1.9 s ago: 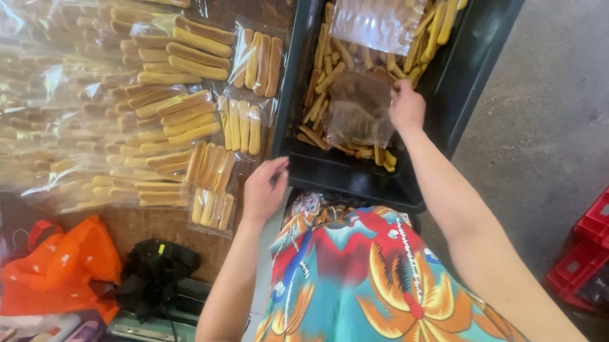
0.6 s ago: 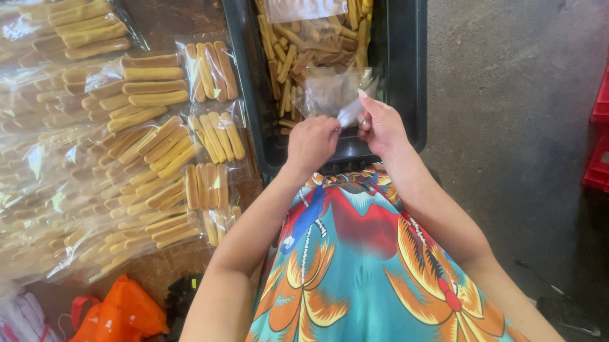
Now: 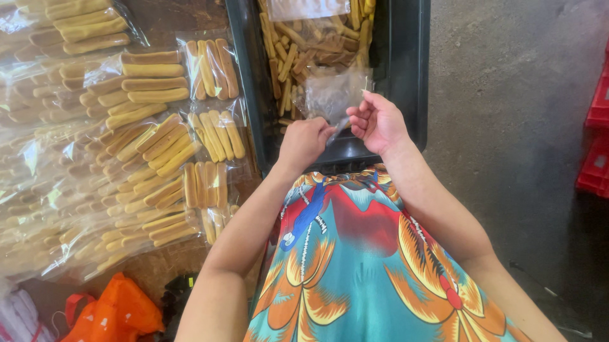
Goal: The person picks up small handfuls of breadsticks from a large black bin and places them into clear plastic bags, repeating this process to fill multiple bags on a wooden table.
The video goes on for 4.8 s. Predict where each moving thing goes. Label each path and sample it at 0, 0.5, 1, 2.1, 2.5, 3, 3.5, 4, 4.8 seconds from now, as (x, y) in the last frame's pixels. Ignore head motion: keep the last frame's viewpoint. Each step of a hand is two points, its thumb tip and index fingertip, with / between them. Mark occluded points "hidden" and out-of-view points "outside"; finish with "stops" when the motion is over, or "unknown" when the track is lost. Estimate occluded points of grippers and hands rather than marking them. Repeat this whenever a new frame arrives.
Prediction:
clear plastic bag: (335, 99) (334, 101) (330, 103) (252, 143) (249, 145) (245, 147) (248, 147) (250, 144) (296, 118)
handful of breadsticks: hidden hidden hidden hidden hidden hidden (289, 114) (289, 88) (328, 112)
stack of clear plastic bags: (308, 10) (308, 10) (308, 10) (308, 19) (333, 47) (328, 45) stops
left hand: (334, 128)/(326, 132) (333, 143)/(315, 146) (315, 140)/(324, 139) (237, 165)/(235, 150) (234, 169)/(231, 153) (232, 170)/(230, 156) (234, 169)/(232, 155) (237, 170)/(233, 155) (277, 131)/(279, 106)
right hand: (369, 93)/(368, 107) (342, 125)/(351, 136) (348, 122)/(354, 114) (304, 85)/(303, 67) (295, 92)/(312, 78) (302, 106)/(303, 85) (298, 120)/(299, 103) (281, 102)/(291, 95) (324, 131)/(312, 108)

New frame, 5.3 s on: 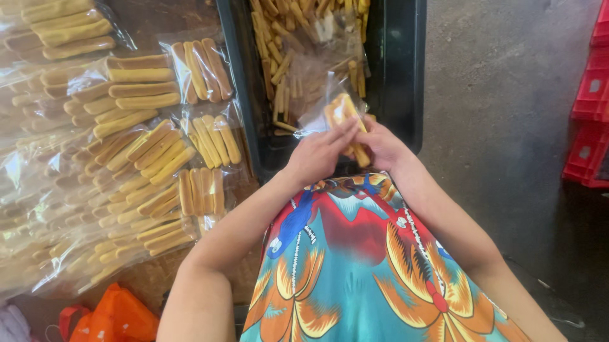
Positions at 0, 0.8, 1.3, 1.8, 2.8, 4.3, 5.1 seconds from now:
clear plastic bag: (328, 109) (323, 104) (340, 124) (332, 101) (326, 106) (325, 134) (90, 20)
handful of breadsticks: (348, 127) (320, 120) (322, 135) (323, 124) (320, 129) (328, 139) (101, 17)
left hand: (333, 153)/(355, 127) (316, 121)/(285, 76) (329, 156)/(331, 122) (327, 135)/(319, 108) (322, 150)/(311, 109) (315, 132)/(308, 127) (51, 46)/(13, 33)
right hand: (349, 133)/(341, 127) (340, 115)/(341, 116) (388, 93)/(385, 113) (336, 145)/(318, 130) (336, 129)/(327, 109) (349, 116)/(351, 125) (418, 96)/(445, 70)

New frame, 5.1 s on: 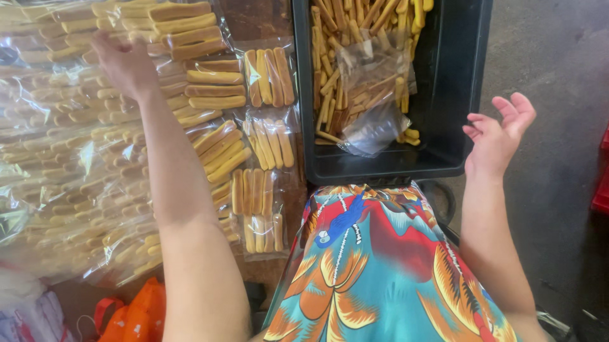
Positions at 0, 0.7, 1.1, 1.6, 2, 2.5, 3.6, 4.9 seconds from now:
clear plastic bag: (173, 28) (188, 29) stops
clear plastic bag: (373, 131) (384, 130) (383, 122) (396, 112) (414, 111) (425, 90) (392, 109) (329, 152)
left hand: (141, 50)/(112, 37) (359, 141)/(356, 122) (359, 124)/(350, 121) (397, 149)/(396, 145) (364, 94)/(367, 86) (390, 122)/(392, 132) (377, 131)/(388, 124) (313, 171)/(308, 150)
right hand: (482, 117)/(513, 94) (423, 102)/(446, 81) (460, 135)/(468, 126) (408, 158)/(413, 117) (435, 108)/(429, 111) (481, 93)/(470, 93) (408, 134)/(409, 120) (375, 35)/(383, 22)

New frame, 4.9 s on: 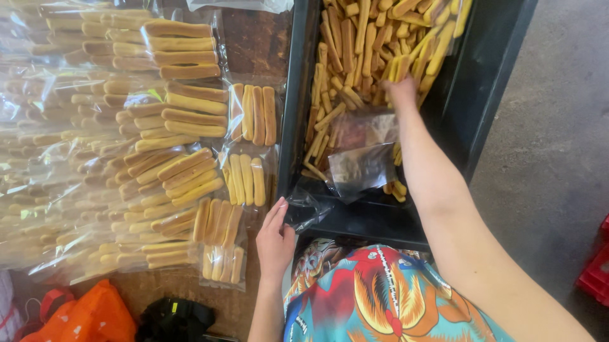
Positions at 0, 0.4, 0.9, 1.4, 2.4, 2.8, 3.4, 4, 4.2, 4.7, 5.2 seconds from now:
clear plastic bag: (306, 209) (315, 212) (366, 204) (381, 186) (390, 247) (407, 209) (380, 193) (372, 214) (370, 215) (375, 229) (296, 184)
handful of breadsticks: (400, 70) (401, 83) (443, 184) (386, 230) (380, 252) (388, 227) (382, 210) (369, 230) (365, 231) (368, 239) (301, 188)
left hand: (286, 225)/(285, 202) (297, 223)/(295, 201) (340, 210)/(354, 189) (369, 243)/(397, 231) (371, 262)/(395, 208) (388, 259)/(391, 214) (364, 232)/(369, 203) (363, 241)/(367, 205) (366, 241)/(369, 208) (359, 240)/(362, 231) (277, 179)/(274, 178)
right hand: (383, 81)/(394, 69) (386, 92)/(395, 81) (425, 198)/(430, 178) (376, 229)/(370, 223) (437, 252)/(456, 253) (472, 247)/(413, 218) (376, 238)/(369, 224) (373, 249)/(368, 222) (376, 254)/(370, 226) (372, 241)/(368, 223) (378, 236)/(384, 201)

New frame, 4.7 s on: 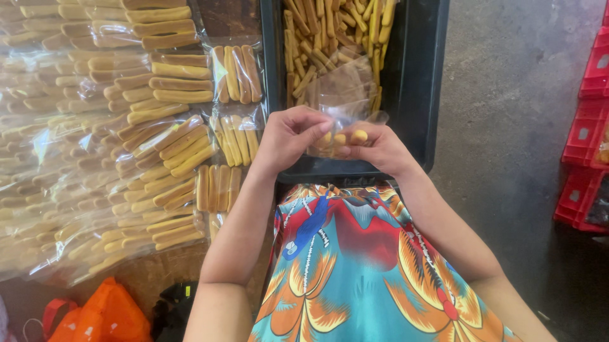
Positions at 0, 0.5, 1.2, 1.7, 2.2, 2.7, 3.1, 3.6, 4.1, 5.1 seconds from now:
clear plastic bag: (344, 128) (267, 93) (62, 53) (1, 163) (1, 239) (156, 56) (203, 5) (197, 11) outside outside
handful of breadsticks: (340, 141) (271, 97) (79, 54) (18, 157) (13, 230) (160, 58) (213, 2) (197, 4) outside outside
left hand: (328, 127)/(331, 122) (246, 90)/(243, 91) outside/(1, 60) outside outside (102, 46)/(107, 54) (161, 17)/(153, 17) (203, 63)/(195, 54) (239, 25)/outside (294, 157)/(279, 131)
right hand: (346, 151)/(340, 137) (350, 141)/(349, 111) (341, 152)/(342, 134) (299, 130)/(296, 113) (258, 143)/(256, 128) (294, 149)/(294, 133) (340, 151)/(343, 137) (334, 135)/(337, 122) (340, 145)/(344, 134) (341, 49)/(339, 41)

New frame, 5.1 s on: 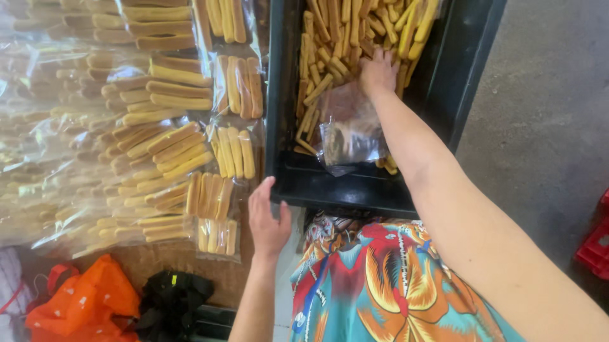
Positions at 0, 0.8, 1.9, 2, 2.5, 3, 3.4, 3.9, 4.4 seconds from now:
clear plastic bag: (350, 143) (359, 154) (346, 150) (346, 156) (293, 190) (300, 179) (333, 140) (366, 129) (360, 135)
handful of breadsticks: hidden hidden hidden hidden (361, 22) (363, 79) (378, 146) (370, 163) (365, 169)
left hand: (282, 201)/(269, 177) (351, 191)/(345, 149) (338, 193)/(347, 196) (317, 183)/(332, 176) (268, 190)/(274, 168) (275, 181)/(282, 161) (299, 163)/(311, 146) (343, 150)/(351, 120) (342, 162)/(362, 135)
right hand: (363, 74)/(362, 65) (386, 167)/(391, 166) (362, 164)/(374, 166) (365, 160)/(371, 156) (340, 40)/(364, 20) (352, 98)/(359, 80) (371, 165)/(366, 152) (360, 183)/(372, 171) (361, 188)/(372, 182)

